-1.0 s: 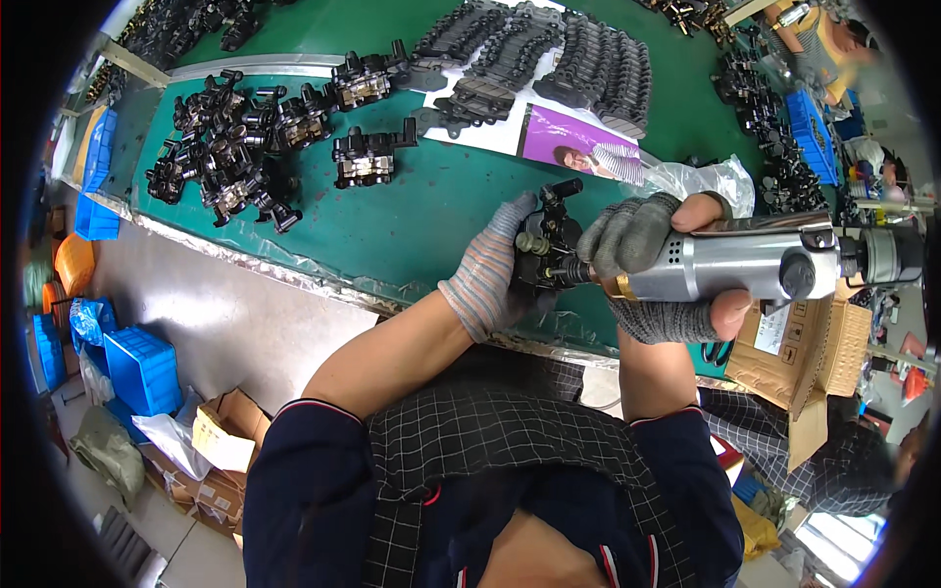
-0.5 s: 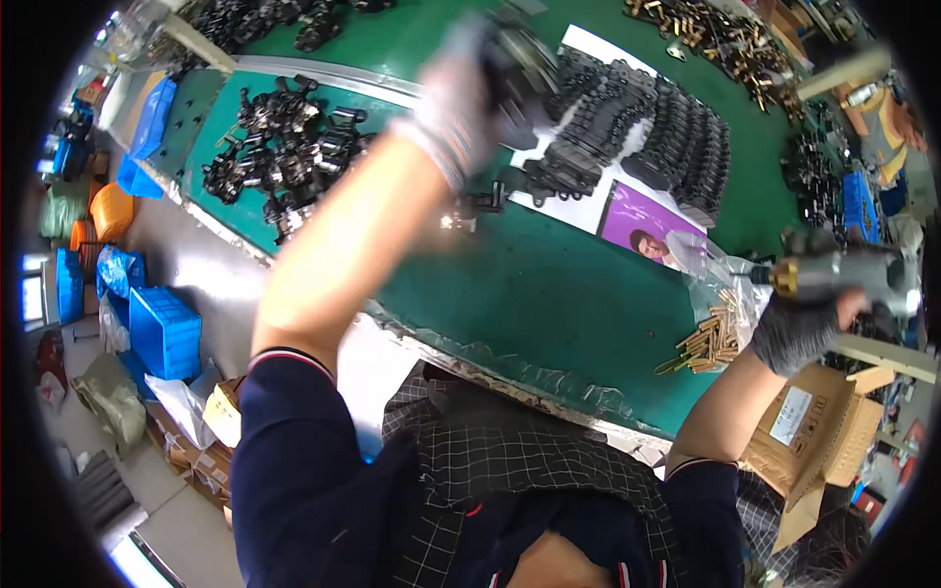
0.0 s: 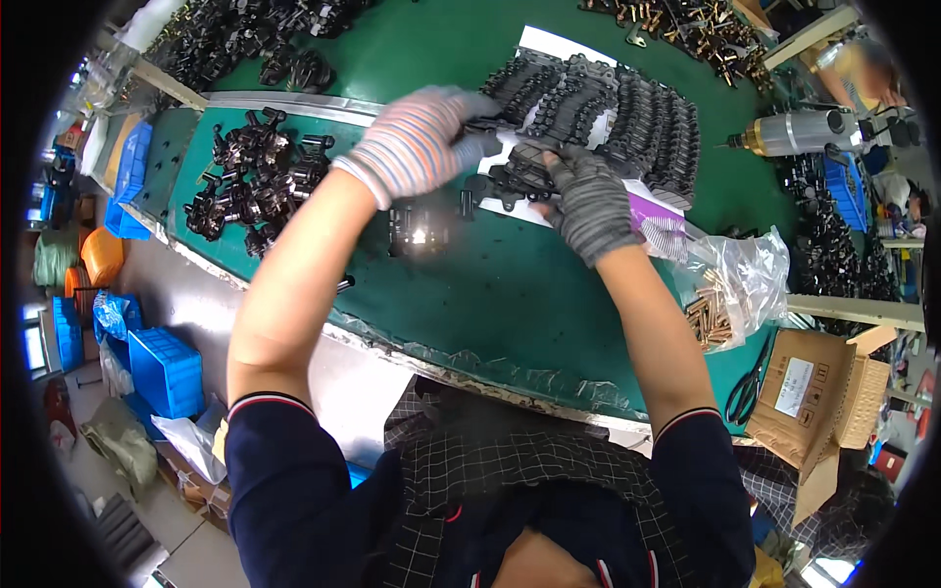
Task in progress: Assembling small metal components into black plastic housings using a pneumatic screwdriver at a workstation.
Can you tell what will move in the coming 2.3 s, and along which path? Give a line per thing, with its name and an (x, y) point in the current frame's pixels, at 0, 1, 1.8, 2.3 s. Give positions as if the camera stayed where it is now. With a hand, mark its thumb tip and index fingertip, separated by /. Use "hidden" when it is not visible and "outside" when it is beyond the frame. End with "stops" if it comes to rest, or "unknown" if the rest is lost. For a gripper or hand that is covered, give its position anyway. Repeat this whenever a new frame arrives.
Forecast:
black caliper housing: (422, 231) (422, 231) (422, 231) (515, 271)
small stack of dark brake pads: (534, 172) (602, 281) (600, 273) (600, 273)
dark brake pad: hidden hidden (531, 299) (536, 334)
left hand: (476, 136)/(474, 101) (535, 235)/(528, 211) (504, 321)/(521, 304) (490, 266)/(511, 230)
right hand: (553, 195)/(555, 159) (599, 267)/(605, 230) (537, 311)/(542, 283) (550, 348)/(556, 325)

